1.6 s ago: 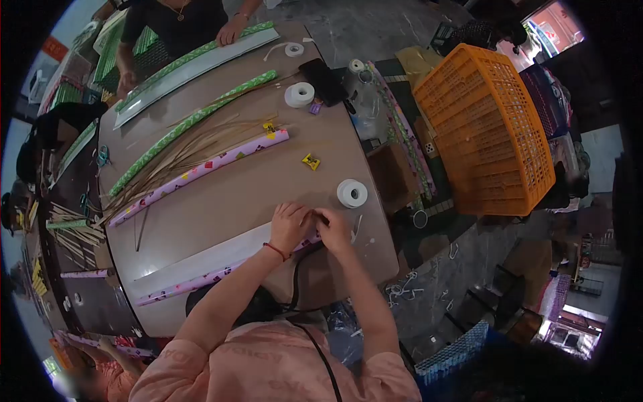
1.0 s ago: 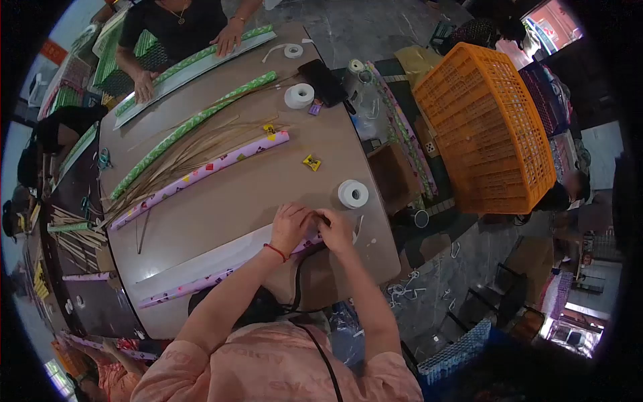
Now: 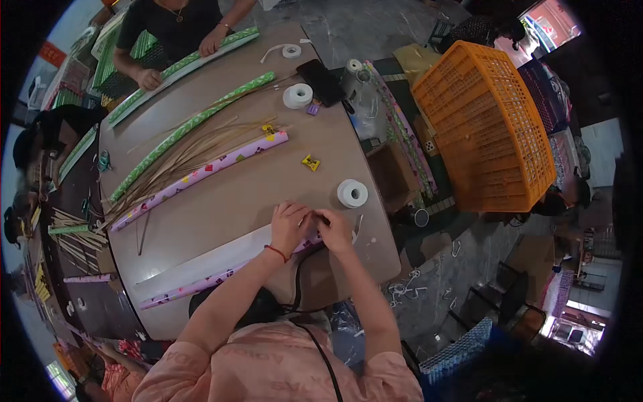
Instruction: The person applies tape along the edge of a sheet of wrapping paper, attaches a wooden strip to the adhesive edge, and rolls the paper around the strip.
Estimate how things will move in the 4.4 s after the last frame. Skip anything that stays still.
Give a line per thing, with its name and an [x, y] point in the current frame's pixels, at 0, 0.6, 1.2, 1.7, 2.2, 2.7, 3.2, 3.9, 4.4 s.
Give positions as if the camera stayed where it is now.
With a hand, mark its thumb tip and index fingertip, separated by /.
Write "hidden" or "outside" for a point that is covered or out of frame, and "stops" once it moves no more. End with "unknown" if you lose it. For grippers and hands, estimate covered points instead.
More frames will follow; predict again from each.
pink patterned wrapping paper roll with loose white flap: [226, 264] [224, 265] [225, 266] [217, 272] [216, 272] [202, 275] [215, 267] [215, 265] [217, 261]
white tape backing strip: hidden [294, 210] [194, 247] [136, 281] [137, 275] [137, 275] [136, 265] [106, 290] [78, 306]
left hand: [308, 217]/[308, 210] [287, 208]/[285, 204] [150, 253]/[150, 250] [95, 291]/[96, 289] [81, 304]/[80, 303] [175, 288]/[165, 277] [151, 282]/[153, 281] [66, 298]/[69, 300] [45, 307]/[49, 307]
right hand: [316, 219]/[316, 211] [315, 216]/[316, 211] [316, 215]/[321, 205] [321, 213]/[331, 197] [323, 213]/[333, 202] [210, 282]/[204, 271] [200, 286]/[198, 279] stops

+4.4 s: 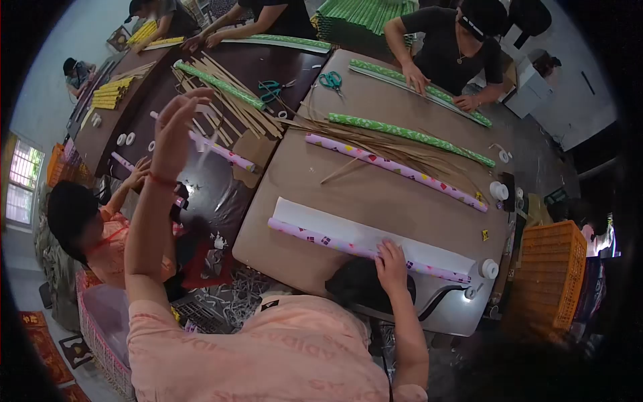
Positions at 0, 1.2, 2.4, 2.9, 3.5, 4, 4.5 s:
white tape backing strip: [202, 153] [445, 365] hidden hidden hidden hidden hidden
thin wooden strip: [348, 165] [348, 165] [348, 165] [361, 164] [356, 166] [369, 208] [396, 271]
right hand: [376, 258]/[379, 247] [439, 389]/[436, 390] [377, 187]/[371, 176] [360, 166]/[354, 158] [348, 170]/[350, 173] [385, 222]/[383, 219] [515, 304]/[514, 302]

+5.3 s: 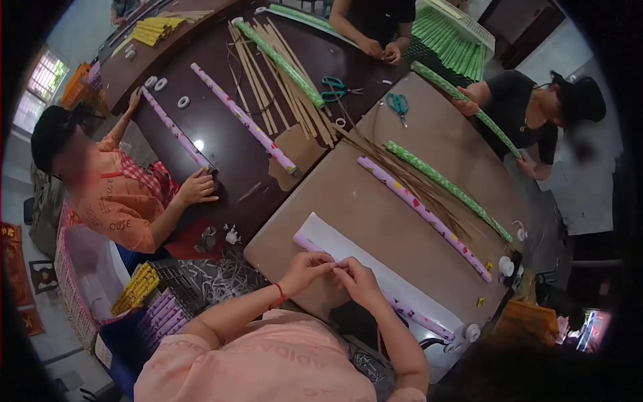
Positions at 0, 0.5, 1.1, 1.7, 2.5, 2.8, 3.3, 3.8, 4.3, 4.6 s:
pink patterned wrapping paper roll with loose white flap: [384, 288] [377, 280] [374, 278] [370, 265] stops
thin wooden strip: [344, 269] [349, 274] [326, 230] [319, 226] stops
left hand: [331, 266]/[334, 265] [303, 236]/[302, 224] [309, 252]/[308, 227] stops
right hand: [335, 272]/[336, 270] [329, 230]/[329, 232] [323, 230]/[323, 231] stops

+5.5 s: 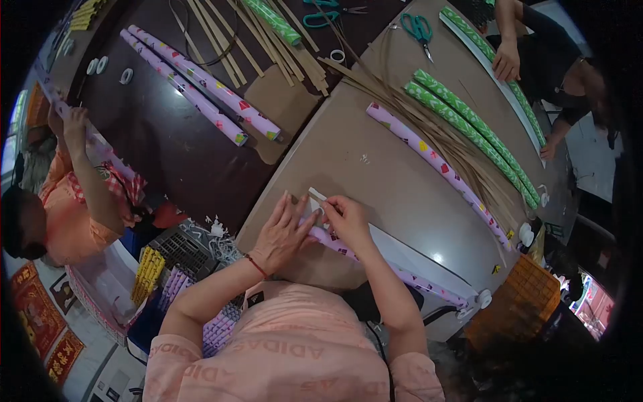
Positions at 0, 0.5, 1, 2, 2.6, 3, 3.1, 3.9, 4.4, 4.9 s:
pink patterned wrapping paper roll with loose white flap: [393, 264] [399, 271] [403, 274] [386, 260] [391, 264] stops
thin wooden strip: [321, 201] [324, 205] [365, 262] [380, 248] [368, 260] [372, 262] [367, 262] [382, 251] [382, 242] [386, 241]
right hand: [325, 205]/[323, 206] [324, 209]/[319, 208] [334, 220]/[332, 213] [378, 250]/[380, 248] [371, 261]/[373, 257] [373, 264]/[375, 261] [373, 265]/[375, 261] [382, 252]/[385, 249] [382, 244]/[383, 243] [387, 242]/[387, 241]

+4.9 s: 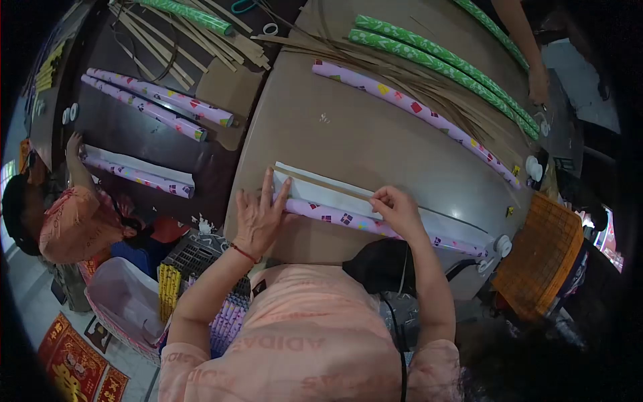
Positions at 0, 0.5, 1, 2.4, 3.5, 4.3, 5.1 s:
pink patterned wrapping paper roll with loose white flap: [370, 219] [370, 219] [370, 219] [325, 222] [349, 212] [384, 228] [411, 234]
thin wooden strip: [373, 200] [366, 219] [300, 233] [344, 218] [305, 237] [349, 242] [411, 196]
left hand: [291, 214]/[288, 180] [290, 214]/[287, 180] [286, 211]/[284, 181] [272, 168]/[273, 157] [301, 225]/[298, 201] stops
right hand: [373, 201]/[375, 200] [366, 217]/[367, 217] [300, 232]/[302, 224] [351, 225]/[344, 205] [318, 257]/[310, 232] [394, 323]/[402, 311] [509, 210]/[511, 215]

